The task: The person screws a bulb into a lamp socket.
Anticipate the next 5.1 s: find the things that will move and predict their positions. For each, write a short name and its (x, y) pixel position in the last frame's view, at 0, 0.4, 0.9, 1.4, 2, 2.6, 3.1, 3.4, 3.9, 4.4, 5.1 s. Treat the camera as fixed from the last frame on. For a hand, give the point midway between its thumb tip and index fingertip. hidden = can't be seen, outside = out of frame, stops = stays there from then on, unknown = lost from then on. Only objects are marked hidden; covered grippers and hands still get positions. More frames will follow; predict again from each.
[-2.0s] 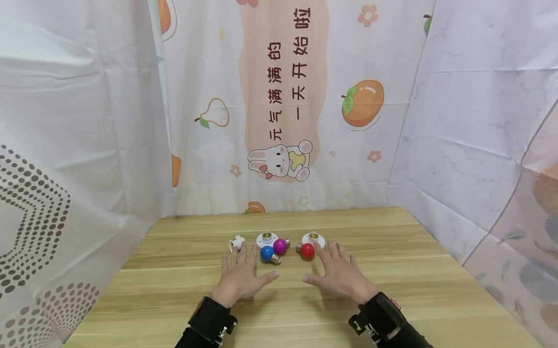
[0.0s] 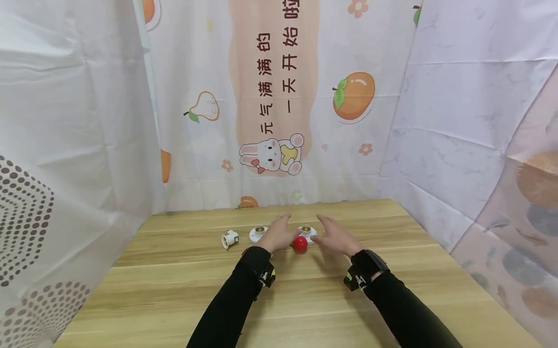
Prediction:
white round lamp socket: (307, 232) (307, 232) (306, 232) (306, 233) (305, 235) (307, 232) (305, 227) (303, 227) (296, 230) (290, 236) (282, 245)
left hand: (301, 223) (305, 227) (304, 235) (303, 239) (303, 243) (308, 241) (307, 237) (304, 236) (296, 236) (292, 240) (286, 248)
right hand: (321, 227) (320, 230) (315, 240) (314, 242) (312, 247) (314, 243) (312, 234) (308, 234) (300, 235) (295, 240) (291, 250)

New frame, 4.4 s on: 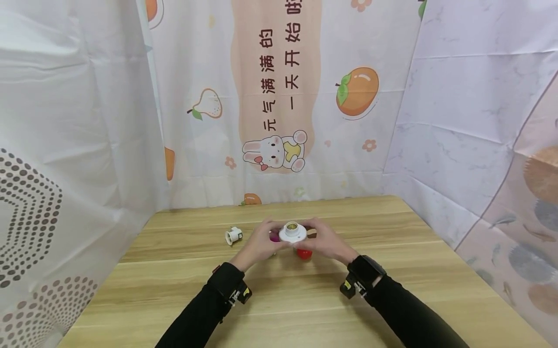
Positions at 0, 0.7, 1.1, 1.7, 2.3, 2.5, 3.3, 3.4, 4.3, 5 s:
white round lamp socket: (293, 232) (286, 241) (281, 244) (283, 246) (280, 245) (277, 243) stops
red light bulb: (304, 253) (304, 253) (304, 253) (304, 253) (304, 253) (304, 253) (304, 253) (300, 251) (299, 248) (296, 229)
left hand: (295, 237) (289, 244) (290, 249) (294, 251) (291, 248) (290, 248) stops
right hand: (298, 236) (294, 246) (291, 248) (291, 251) (291, 249) (294, 245) (304, 251) (304, 255) (303, 250) (303, 231)

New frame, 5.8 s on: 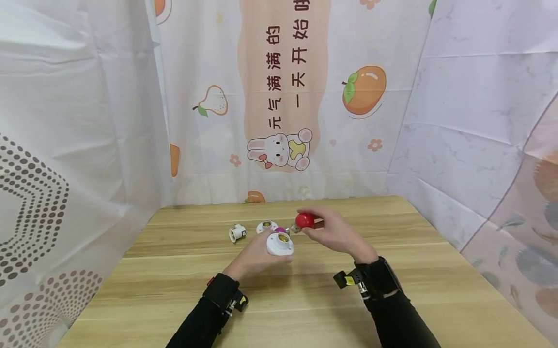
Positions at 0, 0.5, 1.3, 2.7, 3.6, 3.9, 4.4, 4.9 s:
red light bulb: (303, 221) (299, 227) (295, 233) stops
right hand: (305, 223) (300, 229) (296, 237) (294, 235) (289, 233) (292, 237) stops

